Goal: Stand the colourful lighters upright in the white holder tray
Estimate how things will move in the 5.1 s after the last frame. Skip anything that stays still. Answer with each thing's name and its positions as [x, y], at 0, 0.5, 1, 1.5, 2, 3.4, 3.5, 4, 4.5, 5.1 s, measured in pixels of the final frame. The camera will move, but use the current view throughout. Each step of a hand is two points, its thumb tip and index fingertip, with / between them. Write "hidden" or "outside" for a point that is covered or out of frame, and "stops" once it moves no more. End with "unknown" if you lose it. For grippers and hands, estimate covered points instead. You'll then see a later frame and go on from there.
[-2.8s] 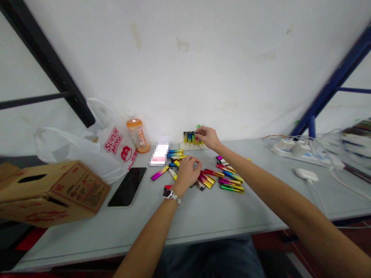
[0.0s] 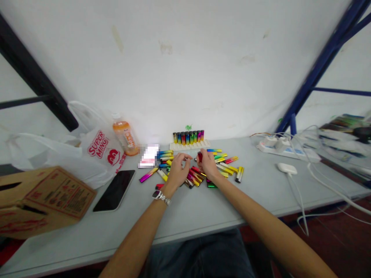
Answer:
red and gold lighter: [200, 158] [200, 157] [201, 156] [201, 157] [202, 141] [196, 138] stops
pile of colourful lighters: [192, 171] [192, 171] [192, 171] [192, 171] [192, 171] [192, 171] [192, 170] [191, 168] [183, 168] [181, 169]
left hand: [189, 159]/[192, 160] [189, 160]/[193, 161] [191, 160]/[194, 162] [191, 161]/[194, 162] [193, 163]/[195, 165] [233, 195]/[222, 164] [240, 196]/[225, 163] [227, 177]/[214, 154] [216, 171]/[208, 156] [171, 183]/[154, 168]
right hand: [200, 149]/[199, 161] [201, 148]/[199, 160] [201, 151]/[200, 160] [201, 149]/[198, 160] [198, 142]/[199, 140] [224, 154]/[221, 149] [223, 157]/[221, 152] [213, 147]/[214, 143] [206, 152]/[204, 152] [164, 160]/[166, 151]

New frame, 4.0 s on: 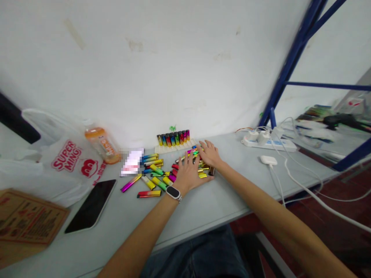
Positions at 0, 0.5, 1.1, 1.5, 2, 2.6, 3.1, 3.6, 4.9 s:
pile of colourful lighters: [175, 171] [166, 173] [162, 174] [166, 174] [175, 171] stops
magenta metallic lighter: hidden hidden hidden hidden hidden [176, 150] [160, 160] [166, 166] [163, 166]
left hand: [211, 177]/[198, 154] [201, 172]/[193, 157] [154, 190]/[135, 176] [167, 188]/[146, 170] [173, 175]/[159, 163] [172, 157]/[173, 158] [171, 155]/[173, 160] [178, 160]/[175, 171] [174, 158]/[171, 170]
right hand: [196, 148]/[198, 143] [189, 153]/[189, 153] [145, 167]/[147, 157] [147, 167]/[144, 162] [177, 153]/[174, 151] [183, 151]/[181, 150] [173, 163]/[172, 163] [177, 162]/[176, 164] [175, 161]/[175, 164]

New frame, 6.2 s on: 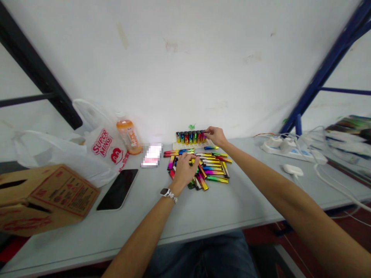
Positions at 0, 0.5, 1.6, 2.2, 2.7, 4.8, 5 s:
gold metallic lighter: hidden hidden [200, 154] [189, 150] [191, 157] [197, 155] [209, 143]
left hand: [198, 158]/[198, 160] [199, 158]/[198, 161] [196, 159]/[197, 162] [186, 148]/[188, 150] [188, 149]/[190, 162] unknown
right hand: [205, 134]/[205, 134] [203, 135]/[201, 133] [205, 158]/[205, 157] [190, 146]/[194, 153] [193, 157]/[190, 152] [199, 154]/[201, 151] [211, 141]/[213, 139]

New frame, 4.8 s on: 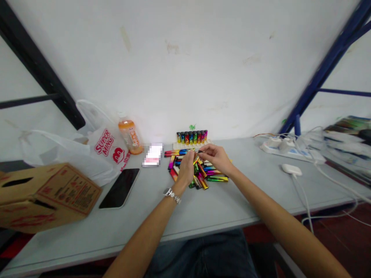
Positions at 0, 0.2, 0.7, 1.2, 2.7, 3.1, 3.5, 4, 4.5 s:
gold metallic lighter: [197, 154] [209, 143] [207, 135] stops
blue and gold lighter: [211, 148] [211, 148] [211, 148] [211, 148] [190, 150] [189, 158] stops
right hand: [200, 154]/[201, 151] [211, 141]/[213, 139] [208, 134]/[207, 133] [209, 139]/[206, 130] [190, 153]/[191, 151] [194, 158]/[196, 159] [193, 160]/[194, 161] stops

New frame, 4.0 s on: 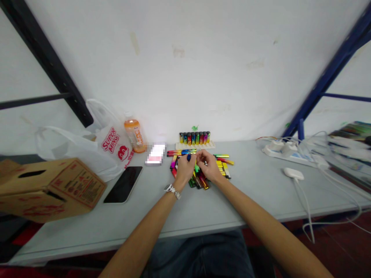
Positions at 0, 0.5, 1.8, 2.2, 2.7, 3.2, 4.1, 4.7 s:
blue and gold lighter: [190, 158] [190, 158] [207, 149] [216, 136] [213, 137] stops
left hand: [194, 154]/[194, 163] [194, 154]/[194, 163] [201, 156]/[201, 152] [207, 161]/[207, 163] [208, 161]/[207, 164] [208, 161]/[207, 164] [201, 158]/[204, 162] [193, 155]/[196, 158]
right hand: [198, 163]/[196, 159] [197, 162]/[196, 160] [211, 142]/[211, 142] [217, 134]/[217, 133] [214, 132]/[213, 132] [214, 132]/[211, 132] [212, 140]/[212, 132] [199, 152]/[203, 153]

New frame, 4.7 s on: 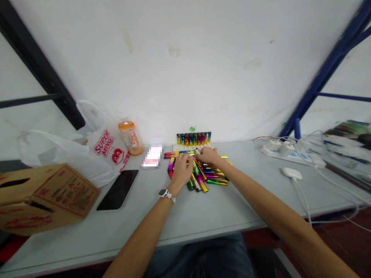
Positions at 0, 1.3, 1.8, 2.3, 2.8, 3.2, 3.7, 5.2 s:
bronze-gold metallic lighter: [198, 153] [208, 158] [205, 158] [205, 159] [205, 159] [203, 155] [190, 141] [191, 142]
left hand: [191, 157]/[194, 160] [191, 153]/[196, 160] [192, 153]/[197, 161] [192, 154]/[197, 161] [191, 155]/[197, 162] [191, 155]/[195, 162] [188, 154]/[192, 162] [182, 151]/[189, 161]
right hand: [197, 154]/[202, 155] [206, 148]/[205, 163] [205, 150]/[204, 162] [204, 149]/[203, 163] [205, 150]/[202, 162] [200, 149]/[198, 152] [191, 140]/[190, 138] [195, 160]/[200, 160]

